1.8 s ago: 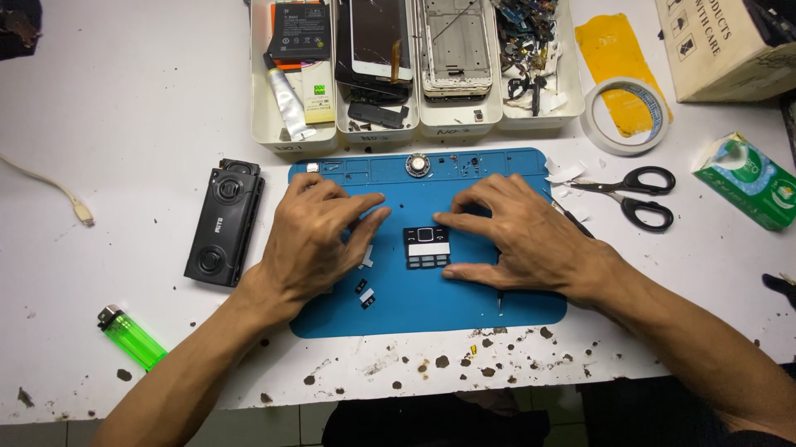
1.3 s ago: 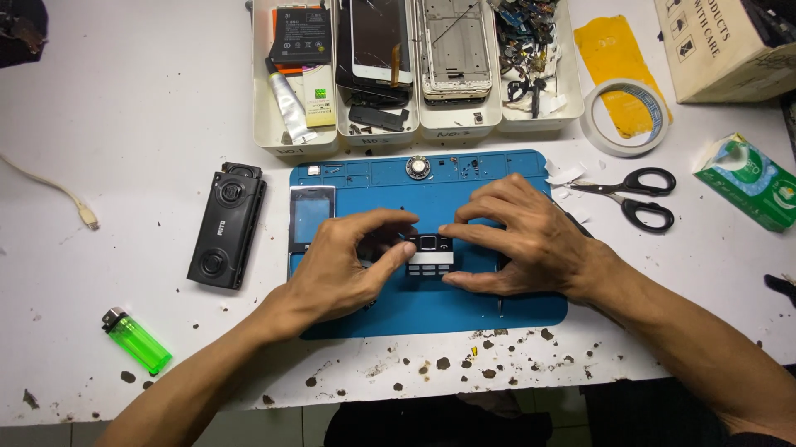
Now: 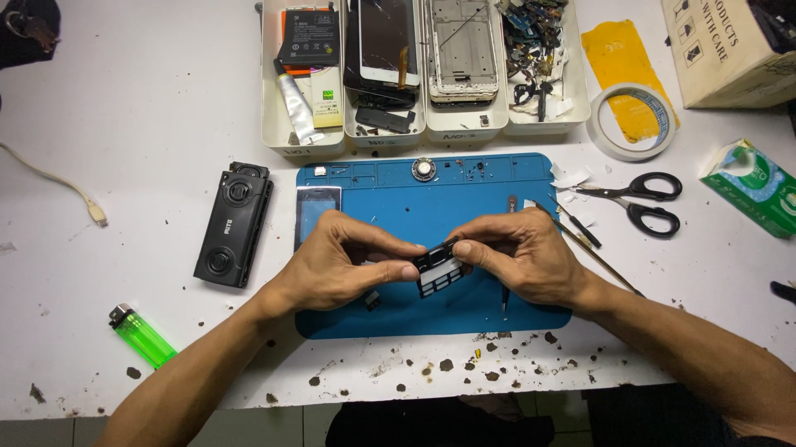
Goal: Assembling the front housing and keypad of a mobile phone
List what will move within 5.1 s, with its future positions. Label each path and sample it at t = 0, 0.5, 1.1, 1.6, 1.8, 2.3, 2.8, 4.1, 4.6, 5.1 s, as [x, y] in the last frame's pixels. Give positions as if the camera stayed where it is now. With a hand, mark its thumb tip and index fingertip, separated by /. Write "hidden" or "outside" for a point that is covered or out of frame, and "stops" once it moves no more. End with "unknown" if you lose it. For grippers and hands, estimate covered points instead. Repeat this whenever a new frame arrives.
phone keypad with white strip: [438, 269] [429, 239] [436, 248] [434, 259] [427, 261] [433, 234] [435, 233] [432, 237] stops
black navigation key cover: [434, 257] [429, 225] [433, 232] hidden hidden hidden hidden hidden hidden hidden
left hand: [404, 244]/[414, 222] [399, 233]/[407, 211] [416, 247]/[422, 222] [418, 244]/[430, 231] [421, 244]/[433, 227] [402, 233]/[419, 213] [402, 233]/[416, 214] [411, 235]/[419, 213] [402, 233]/[416, 222] [400, 230]/[411, 223]
right hand: [456, 243]/[442, 241] [454, 250]/[447, 210] [454, 237]/[438, 210] [464, 242]/[437, 238] [447, 256]/[429, 249] [455, 239]/[447, 230] [459, 240]/[453, 231] [464, 219]/[447, 227] stops

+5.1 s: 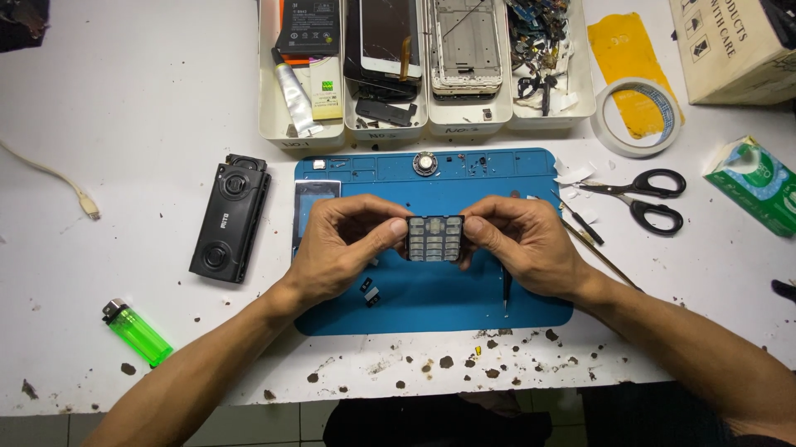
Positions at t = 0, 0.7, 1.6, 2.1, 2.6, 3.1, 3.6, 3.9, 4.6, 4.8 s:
left hand: [403, 226]/[414, 219] [396, 215]/[412, 207] [430, 253]/[431, 211] [403, 255]/[439, 213] [405, 248]/[429, 205] [411, 244]/[428, 214] [416, 258]/[430, 218] [421, 257]/[432, 211] [437, 255]/[439, 233] [426, 267]/[427, 209]
right hand: [467, 221]/[449, 228] [458, 238]/[450, 224] [450, 246]/[437, 222] [451, 242]/[449, 209] [456, 250]/[457, 205] [462, 240]/[459, 200] [458, 233]/[447, 222] [455, 231]/[447, 225] [433, 248]/[440, 238] [435, 253]/[442, 239]

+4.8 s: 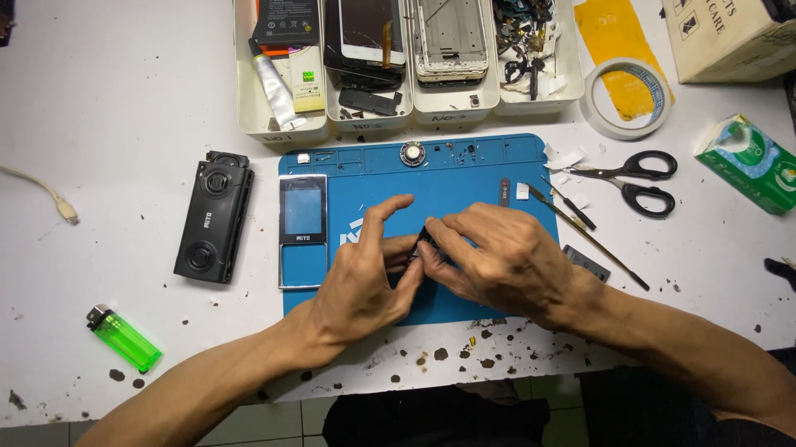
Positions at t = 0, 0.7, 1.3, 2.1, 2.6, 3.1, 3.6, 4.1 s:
left hand: [415, 259]/[414, 200] [418, 269]/[426, 212] [419, 268]/[425, 215] stops
right hand: [423, 245]/[430, 230] [433, 247]/[433, 233] [425, 251]/[430, 234] [418, 257]/[427, 238] [421, 252]/[427, 240] [426, 254]/[420, 236] [437, 247]/[425, 240] [436, 245]/[440, 248]

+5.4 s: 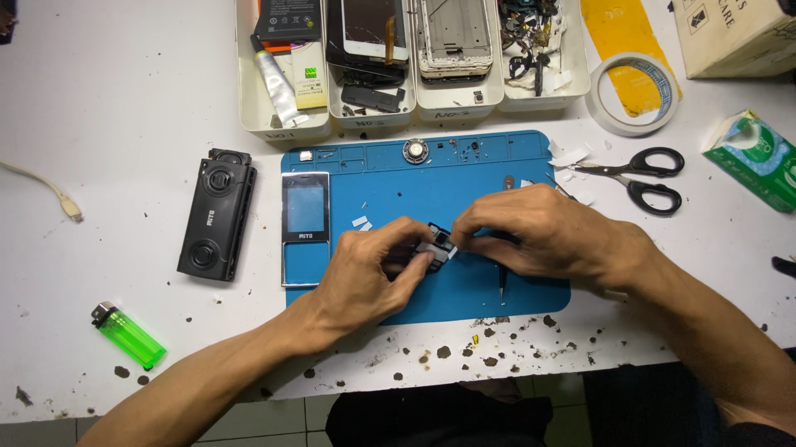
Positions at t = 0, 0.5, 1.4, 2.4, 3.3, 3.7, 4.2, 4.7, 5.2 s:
phone keypad with white strip: [433, 248] [426, 231] [404, 216] [413, 216] [422, 228] [423, 241] [419, 226] stops
black navigation key cover: [448, 247] [469, 241] [476, 237] [465, 192] [436, 215] [427, 209] [442, 201] [455, 207] [456, 210]
left hand: [423, 251]/[436, 241] [414, 236]/[409, 221] [406, 220]/[401, 190] [397, 225]/[397, 190] [411, 225]/[416, 207] [420, 233]/[420, 216] [402, 231]/[413, 206] stops
right hand: [467, 243]/[460, 246] [484, 241]/[486, 250] [477, 241]/[460, 233] [476, 200]/[462, 172] [448, 217]/[440, 186] [437, 224]/[432, 200] [458, 208]/[447, 185] [457, 213]/[449, 192] [455, 214]/[447, 195]

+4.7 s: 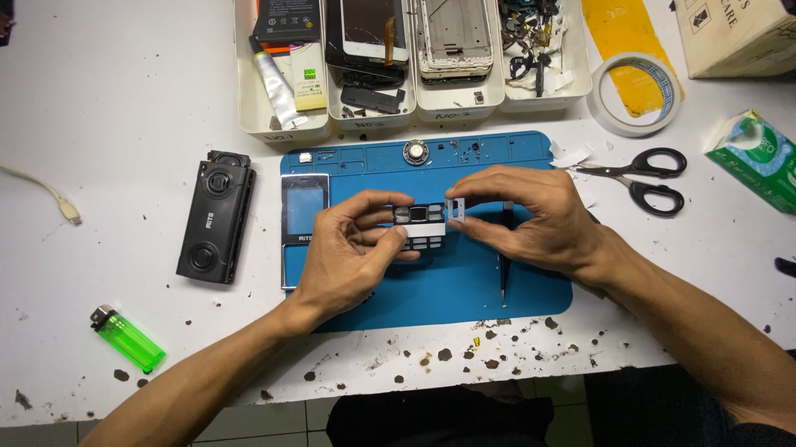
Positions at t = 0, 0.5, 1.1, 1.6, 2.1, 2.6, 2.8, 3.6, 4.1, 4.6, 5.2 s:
black navigation key cover: [455, 210] [457, 213] [450, 217] [435, 217] stops
left hand: [401, 235]/[415, 204] [400, 235]/[416, 204] [402, 236]/[416, 202] [407, 237]/[422, 206] [404, 238]/[421, 208] [400, 226]/[420, 204] [402, 222]/[422, 205] stops
right hand: [458, 216]/[449, 195] [456, 216]/[447, 198] [452, 221]/[444, 202] [450, 218]/[440, 206] [455, 224]/[437, 208] [454, 226]/[434, 208] [457, 226]/[437, 208] [454, 228]/[435, 205] [455, 229]/[435, 203] [452, 232]/[437, 204] [454, 224]/[440, 206]

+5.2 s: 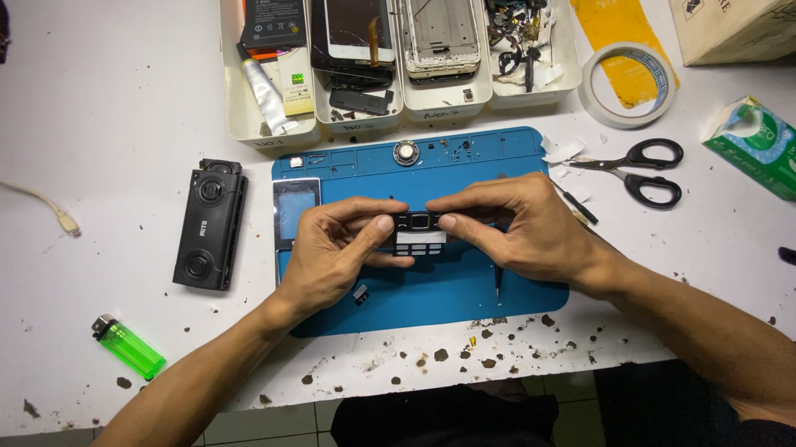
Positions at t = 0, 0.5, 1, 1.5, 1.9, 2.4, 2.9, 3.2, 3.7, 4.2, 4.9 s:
left hand: [391, 220]/[409, 210] [390, 224]/[405, 207] [394, 226]/[400, 215] [402, 234]/[412, 224] [400, 237]/[407, 232] [378, 214]/[404, 196] [384, 221]/[392, 199] [387, 221]/[392, 196] [392, 228]/[402, 206] [392, 223]/[406, 220] [402, 231]/[416, 221]
right hand: [441, 224]/[427, 207] [447, 217]/[431, 206] [430, 221]/[414, 209] [439, 225]/[425, 227] [436, 234]/[422, 233] [446, 212]/[426, 202] [460, 206]/[422, 197] [462, 209]/[426, 195] [445, 215]/[423, 201] [443, 229]/[427, 220] [436, 227]/[425, 219]

